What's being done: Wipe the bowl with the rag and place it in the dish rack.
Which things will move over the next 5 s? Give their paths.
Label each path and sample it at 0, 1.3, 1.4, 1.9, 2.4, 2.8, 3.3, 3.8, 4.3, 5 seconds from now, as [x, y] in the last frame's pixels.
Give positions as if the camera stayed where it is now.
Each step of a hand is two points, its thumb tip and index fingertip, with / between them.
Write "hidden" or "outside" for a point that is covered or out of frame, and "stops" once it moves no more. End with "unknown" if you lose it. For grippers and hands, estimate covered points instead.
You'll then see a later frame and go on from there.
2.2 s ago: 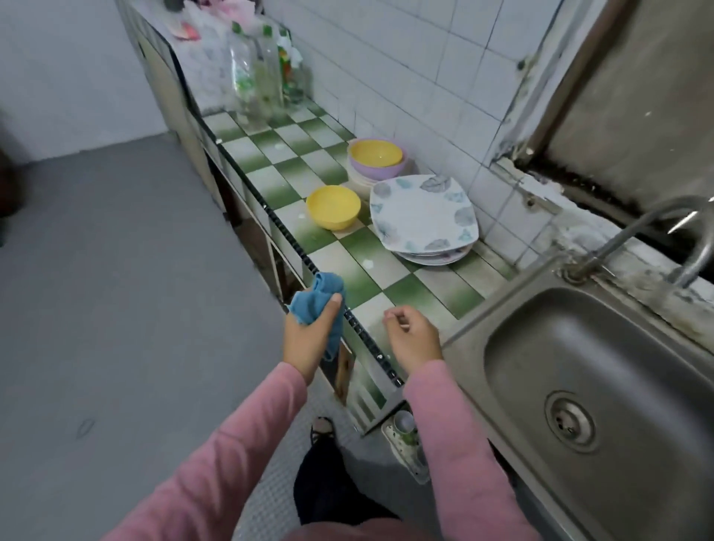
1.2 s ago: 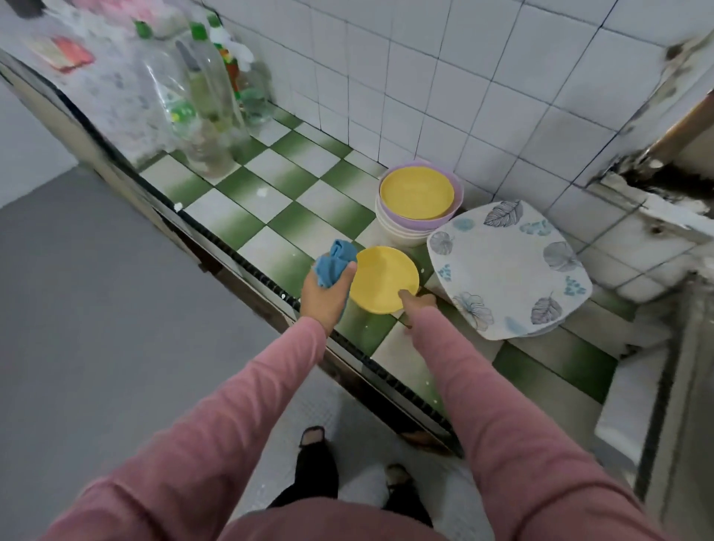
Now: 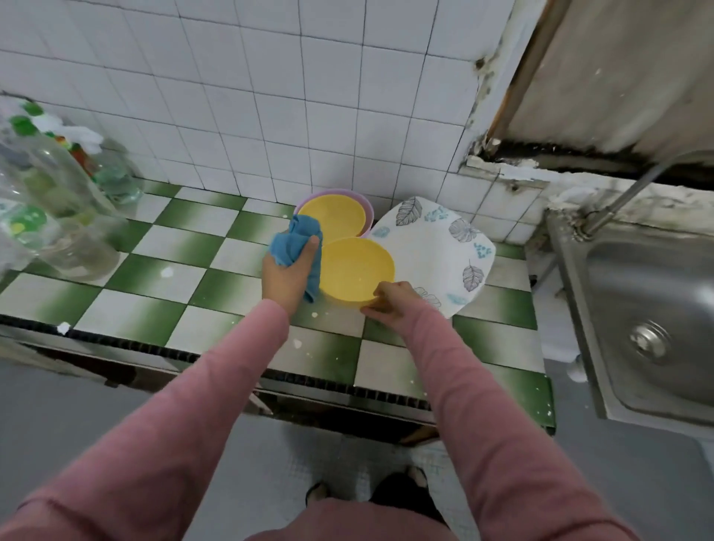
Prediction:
blue rag: [297, 247] outside outside outside [709, 258] [634, 250] [511, 202] [444, 232] [469, 211] [432, 196]
yellow plastic bowl: [355, 270] outside outside outside outside [689, 298] [539, 227] [466, 214] [444, 201] [457, 217]
left hand: [314, 236]/[301, 237] outside outside outside outside/[713, 252] [663, 250]/[637, 245] [536, 225]/[530, 179] [458, 243]/[447, 227] [503, 225]/[490, 216] [454, 225]/[444, 180]
right hand: [372, 296]/[379, 287] outside outside outside outside [711, 305]/[686, 319] [570, 208]/[539, 214] [516, 194]/[494, 201] [510, 186]/[466, 199] [506, 192]/[464, 202]

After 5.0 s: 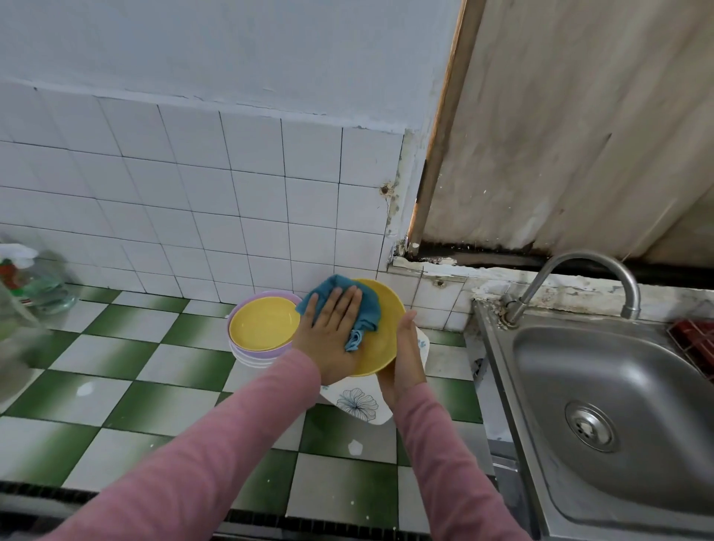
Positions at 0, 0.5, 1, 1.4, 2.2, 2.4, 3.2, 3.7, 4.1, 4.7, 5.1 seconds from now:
blue rag: [344, 307] [370, 342] [338, 336] [372, 320] [360, 321] [378, 326] [346, 307] [331, 297] [372, 253] [390, 258] [364, 266]
yellow plastic bowl: [368, 326] [347, 337] [365, 338] [351, 334] [382, 334] [361, 333] [397, 312] [397, 287] [401, 270] [387, 308] [383, 310]
left hand: [364, 335]/[356, 291] [385, 350]/[387, 348] [355, 359]/[345, 322] [397, 343]/[383, 298] [381, 347]/[367, 305] [401, 348]/[386, 306] [398, 319]/[375, 313] [328, 267]/[344, 272] [381, 260]/[371, 243] [392, 256]/[395, 238] [367, 252]/[369, 251]
right hand: [404, 305]/[380, 307] [396, 314]/[373, 320] [406, 317]/[388, 316] [410, 310]/[377, 313] [424, 312]/[395, 316] [412, 306]/[385, 316] [440, 310]/[403, 322] [439, 296]/[425, 283] [421, 247]/[411, 243] [400, 268]/[385, 262] [394, 269]/[393, 291]

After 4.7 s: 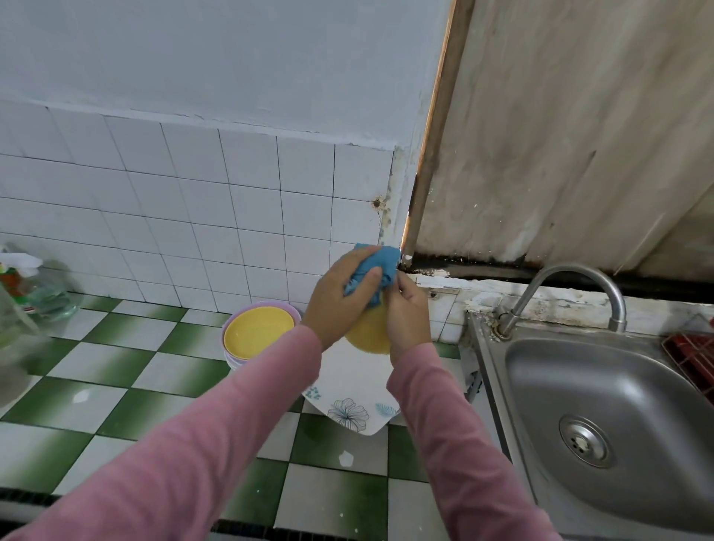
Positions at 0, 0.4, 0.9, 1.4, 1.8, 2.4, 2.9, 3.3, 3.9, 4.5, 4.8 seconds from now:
blue rag: [375, 269] [351, 277] [345, 282] [364, 276] [341, 273] [363, 309] [331, 304] [335, 302] [394, 333] [470, 379] [523, 387]
yellow plastic bowl: [373, 318] [368, 319] [379, 289] [371, 333] [371, 322] [391, 300] [371, 342] [384, 337] [412, 338] [455, 342] [546, 375]
left hand: [377, 267]/[381, 249] [354, 263]/[357, 263] [349, 281]/[342, 257] [385, 292]/[391, 262] [338, 268]/[353, 277] [380, 344]/[377, 290] [348, 314]/[338, 296] [355, 314]/[352, 304] [429, 362]/[406, 306] [483, 397]/[461, 397] [536, 382]/[541, 375]
right hand: [386, 279]/[371, 273] [379, 280]/[376, 301] [412, 283]/[398, 275] [386, 280]/[373, 266] [415, 287]/[399, 281] [398, 293]/[370, 284] [399, 299]/[394, 309] [442, 312]/[392, 332] [448, 327]/[393, 327] [509, 332]/[451, 336] [608, 367]/[534, 364]

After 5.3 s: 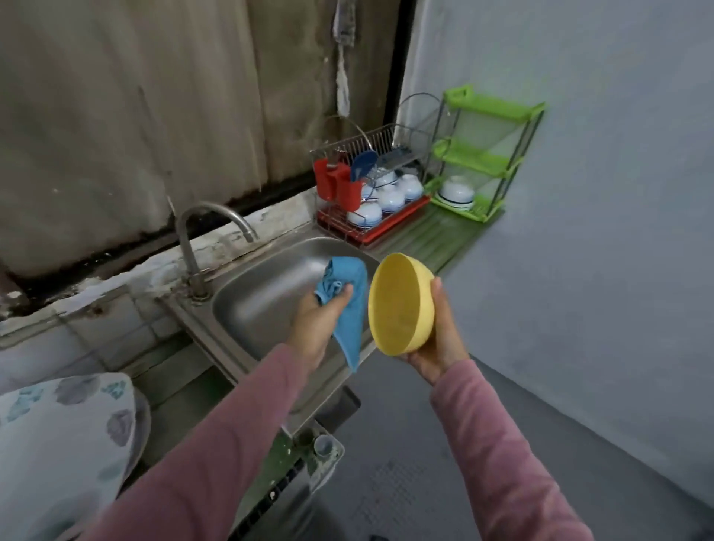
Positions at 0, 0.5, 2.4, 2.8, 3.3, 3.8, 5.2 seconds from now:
blue rag: [346, 301] [481, 251] [439, 191] [435, 191] [415, 227] [390, 229] outside
yellow plastic bowl: [400, 303] [536, 263] [461, 188] [462, 190] [462, 190] [462, 190] hidden
left hand: [350, 289]/[353, 286] [489, 239]/[487, 237] [435, 182]/[434, 181] [427, 178]/[424, 185] [399, 220]/[395, 222] [396, 217]/[378, 217] [67, 532]/outside
right hand: [436, 283]/[407, 291] [562, 237]/[538, 254] [458, 188]/[469, 188] [440, 186]/[431, 199] [420, 214]/[420, 211] [379, 215]/[383, 223] [127, 459]/[110, 431]

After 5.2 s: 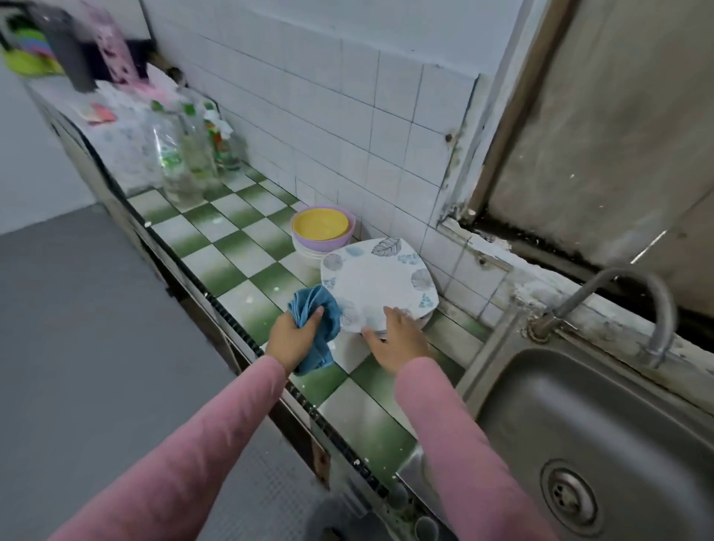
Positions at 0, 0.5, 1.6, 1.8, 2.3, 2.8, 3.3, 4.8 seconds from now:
blue rag: [315, 321] [247, 284] [276, 204] [281, 198] [283, 192] [282, 185] [279, 186] [316, 200]
yellow plastic bowl: [321, 224] [321, 224] [321, 224] [320, 225] [317, 217] [322, 200] [321, 181] [319, 186]
left hand: [321, 309]/[318, 314] [250, 271]/[253, 280] [279, 192]/[281, 200] [285, 185]/[287, 192] [289, 181]/[289, 187] [289, 177]/[285, 179] [286, 177]/[283, 180] [318, 205]/[334, 189]
right hand: [365, 326]/[386, 309] [306, 304]/[307, 305] [339, 228]/[347, 235] [334, 234]/[353, 235] [338, 228]/[350, 222] [337, 219]/[348, 210] [320, 198]/[350, 194] [338, 182]/[352, 197]

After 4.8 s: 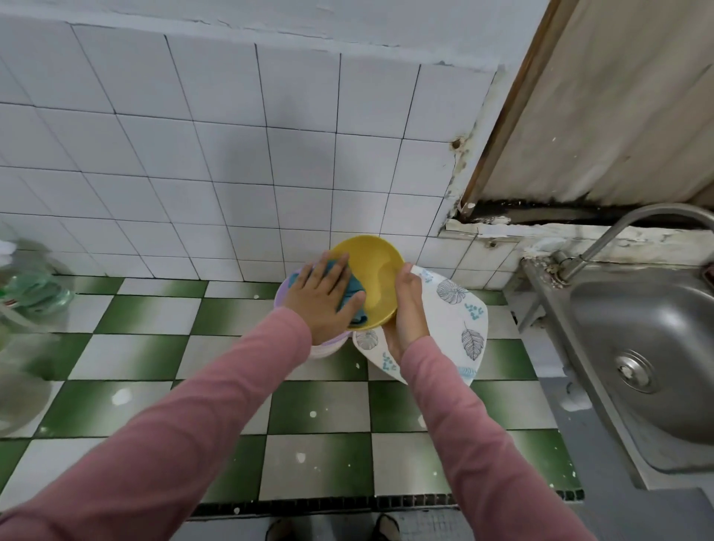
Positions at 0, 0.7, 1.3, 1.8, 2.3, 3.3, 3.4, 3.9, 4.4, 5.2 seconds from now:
blue rag: [340, 292] [385, 309] [371, 290] [381, 332] [380, 303] [379, 307] [389, 318] [367, 272] [338, 275] [390, 224]
yellow plastic bowl: [367, 279] [376, 279] [358, 295] [374, 302] [379, 302] [383, 295] [390, 292] [406, 267] [405, 240] [401, 275]
left hand: [359, 299]/[348, 263] [395, 315]/[386, 308] [371, 301]/[366, 265] [396, 338]/[386, 334] [385, 298]/[389, 304] [397, 325]/[377, 289] [402, 341]/[387, 302] [400, 288]/[396, 270] [339, 252]/[345, 260] [384, 227]/[383, 195]
right hand: [407, 263]/[392, 264] [418, 254]/[401, 266] [406, 272]/[380, 275] [420, 289]/[402, 285] [422, 281]/[396, 289] [429, 273]/[404, 277] [438, 271]/[413, 272] [451, 248]/[421, 269] [449, 246]/[434, 233] [404, 225]/[382, 226]

